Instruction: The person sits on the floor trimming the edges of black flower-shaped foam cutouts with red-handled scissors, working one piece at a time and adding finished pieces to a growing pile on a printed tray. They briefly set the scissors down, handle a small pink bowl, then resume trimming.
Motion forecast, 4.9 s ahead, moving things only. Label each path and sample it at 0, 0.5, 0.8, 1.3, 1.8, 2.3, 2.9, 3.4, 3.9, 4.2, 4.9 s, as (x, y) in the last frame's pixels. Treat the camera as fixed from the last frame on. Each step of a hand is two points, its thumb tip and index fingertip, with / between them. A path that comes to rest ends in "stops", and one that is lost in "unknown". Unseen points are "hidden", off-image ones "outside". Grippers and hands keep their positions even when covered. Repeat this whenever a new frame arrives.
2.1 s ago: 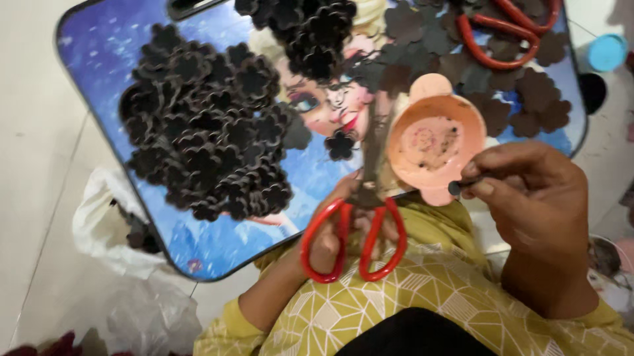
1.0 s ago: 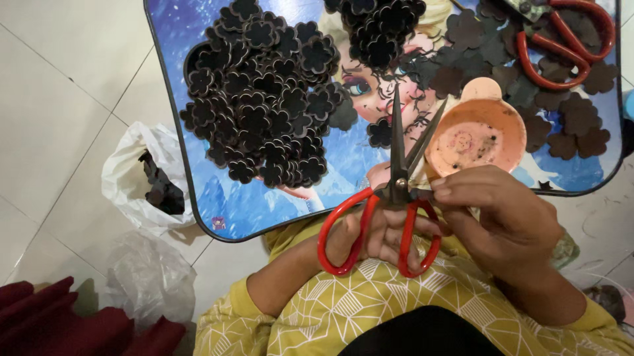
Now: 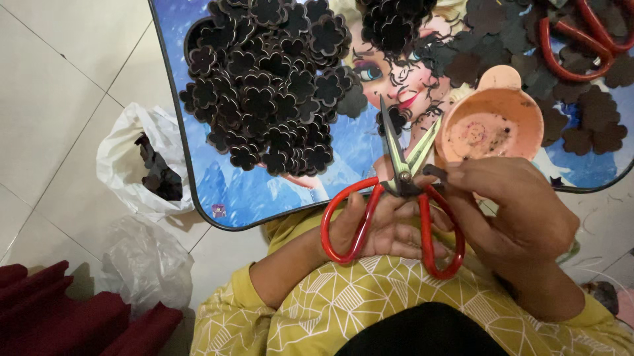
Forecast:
red-handled scissors: (404, 182) (405, 186) (404, 189) (405, 193) (403, 194) (403, 197) (395, 191) (387, 168) (413, 192) (417, 196) (410, 168)
small black foam scrap: (435, 173) (415, 202) (422, 195) (435, 184) (423, 187) (421, 186) (445, 184) (421, 169) (457, 168) (477, 154) (407, 182)
left hand: (350, 187)/(436, 180) (354, 196)/(428, 181) (399, 238)/(427, 192) (396, 262)/(435, 197) (386, 263)/(430, 204) (387, 267)/(427, 214) (405, 244)/(420, 174) (412, 218)/(408, 161) (385, 216)/(383, 214) (385, 206)/(380, 227) (388, 188)/(388, 211)
right hand: (445, 180)/(457, 171) (426, 211)/(430, 198) (406, 224)/(411, 199) (455, 193)/(464, 178) (441, 198)/(446, 186) (434, 196)/(442, 184) (462, 189)/(476, 181) (432, 174)/(448, 170) (477, 168)/(492, 162) (498, 159)/(510, 152) (421, 203)/(429, 197)

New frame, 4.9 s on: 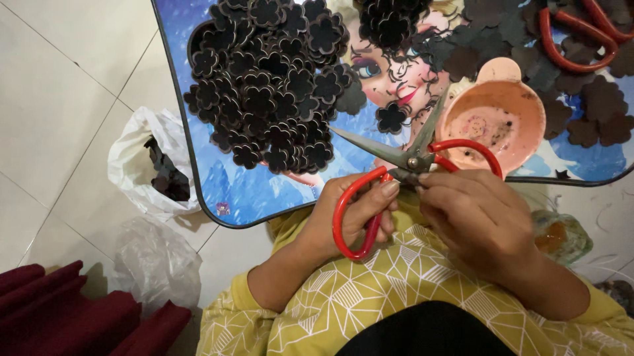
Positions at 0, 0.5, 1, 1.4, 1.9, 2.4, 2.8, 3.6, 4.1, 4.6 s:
red-handled scissors: (412, 164) (412, 167) (413, 169) (418, 180) (412, 189) (353, 157) (372, 163) (432, 184) (439, 183) (422, 170)
small black foam scrap: (409, 178) (442, 172) (412, 185) (430, 173) (511, 184) (477, 139) (461, 147) (481, 214) (481, 236) (483, 219)
left hand: (391, 184)/(392, 208) (388, 190)/(390, 210) (388, 193)/(390, 212) (394, 208)/(394, 224) (387, 229)/(384, 227) (363, 205)/(345, 198) (379, 209)/(361, 202) (424, 222)/(412, 210) (430, 223)/(419, 210) (413, 210)/(409, 197)
right hand: (424, 199)/(431, 192) (449, 183)/(462, 185) (424, 204)/(441, 205) (450, 180)/(467, 179) (531, 187)/(569, 195) (489, 149)/(499, 142) (471, 149)/(475, 145) (502, 217)/(516, 212) (506, 234)/(519, 233) (501, 217)/(514, 216)

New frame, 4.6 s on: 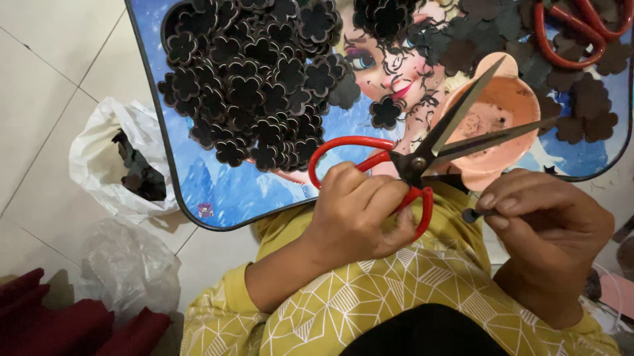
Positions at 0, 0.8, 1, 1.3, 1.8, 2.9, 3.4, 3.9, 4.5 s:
red-handled scissors: (414, 166) (397, 173) (397, 174) (398, 175) (394, 173) (392, 172) (391, 176) stops
small black foam scrap: (474, 215) (402, 176) (401, 180) (401, 181) (401, 183) (415, 184) (404, 184) (399, 190) (397, 169)
left hand: (405, 207)/(401, 194) (392, 212)/(381, 212) (397, 211)/(384, 211) (398, 211)/(386, 208) (391, 208)/(379, 207) (391, 213)/(376, 208) (391, 217)/(377, 212) (391, 217)/(376, 213) (393, 219)/(383, 210)
right hand: (491, 213)/(504, 212) (417, 182)/(419, 171) (415, 178)/(413, 169) (413, 189)/(410, 178) (417, 185)/(418, 173) (432, 181)/(435, 174) (417, 188)/(419, 178) (418, 200)/(419, 186) (408, 177)/(410, 170)

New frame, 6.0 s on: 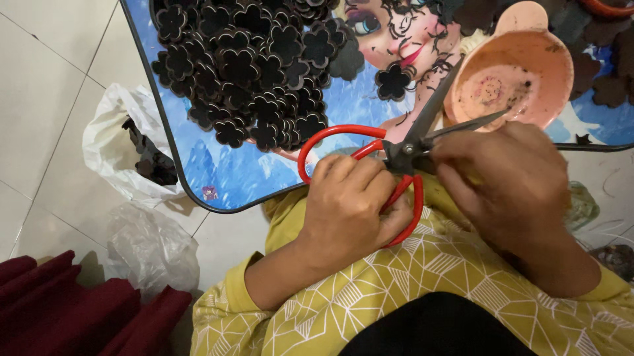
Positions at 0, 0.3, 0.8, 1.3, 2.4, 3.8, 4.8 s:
red-handled scissors: (404, 153) (407, 156) (403, 153) (350, 141) (242, 101) (327, 126) (405, 108)
small black foam scrap: (426, 146) (414, 152) (419, 135) (565, 111) (633, 173) outside hidden
left hand: (401, 196)/(386, 191) (403, 195)/(391, 190) (396, 195)/(384, 188) (349, 185)/(338, 178) (261, 149)/(254, 150) (329, 156)/(330, 151) (369, 154)/(387, 157)
right hand: (436, 165)/(439, 157) (425, 161)/(427, 152) (448, 141)/(452, 125) (583, 124)/(603, 119) outside outside (455, 144)/(446, 107)

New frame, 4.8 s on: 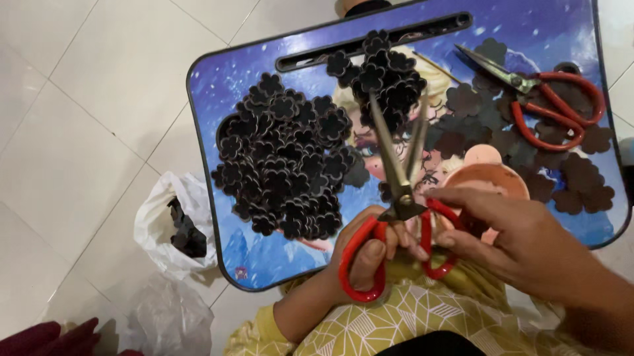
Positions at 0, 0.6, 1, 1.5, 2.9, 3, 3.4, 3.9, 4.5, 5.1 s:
red-handled scissors: (404, 204) (414, 210) (413, 208) (330, 219) (408, 226) (444, 232) (488, 222) (505, 208) (489, 210) (541, 217)
small pink bowl: (483, 188) (483, 188) (483, 188) (472, 201) (632, 268) stops
left hand: (375, 245)/(391, 244) (380, 246)/(386, 263) (389, 240)/(392, 258) (329, 262)/(337, 265) (404, 277)/(398, 261) (433, 285)/(421, 265) (482, 274)/(464, 254) (493, 260)/(478, 238) (483, 261)/(472, 248) (355, 166)/(337, 163)
right hand: (450, 234)/(440, 202) (448, 241)/(446, 227) (440, 250)/(436, 234) (510, 205)/(516, 188) (583, 244)/(590, 239) (580, 257)/(583, 251) (475, 273)/(471, 230) (509, 272)/(519, 222) (496, 267)/(458, 210) (578, 269)/(494, 233)

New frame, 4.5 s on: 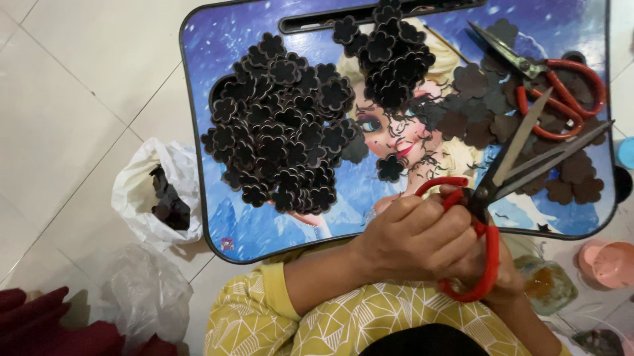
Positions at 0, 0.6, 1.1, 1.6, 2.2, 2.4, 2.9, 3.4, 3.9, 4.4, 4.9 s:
red-handled scissors: (480, 198) (527, 210) (497, 226) (486, 230) (489, 245) (475, 234) (445, 246) (437, 247) (443, 248) (443, 248) (438, 248)
black foam flower cutout: (389, 168) (389, 168) (389, 168) (391, 165) (391, 189) (393, 197) (417, 223) (422, 230) (416, 212) (424, 217) (428, 226)
left hand: (472, 246)/(463, 233) (353, 144)/(335, 139) (341, 118)/(327, 96) (390, 179)/(382, 149) (388, 193)/(381, 165) (392, 202)/(393, 179) (410, 220)/(402, 204) (414, 227)/(406, 213) (407, 212)/(407, 195) (412, 220)/(400, 202) (418, 229)/(407, 206)
right hand: (482, 254)/(448, 199) (557, 262)/(480, 224) (505, 241)/(455, 244) (495, 253)/(459, 253) (467, 290)/(445, 243) (475, 272)/(447, 252) (444, 287)/(420, 247) (441, 293)/(416, 258) (441, 280)/(420, 254) (442, 285)/(418, 251) (437, 286)/(415, 251)

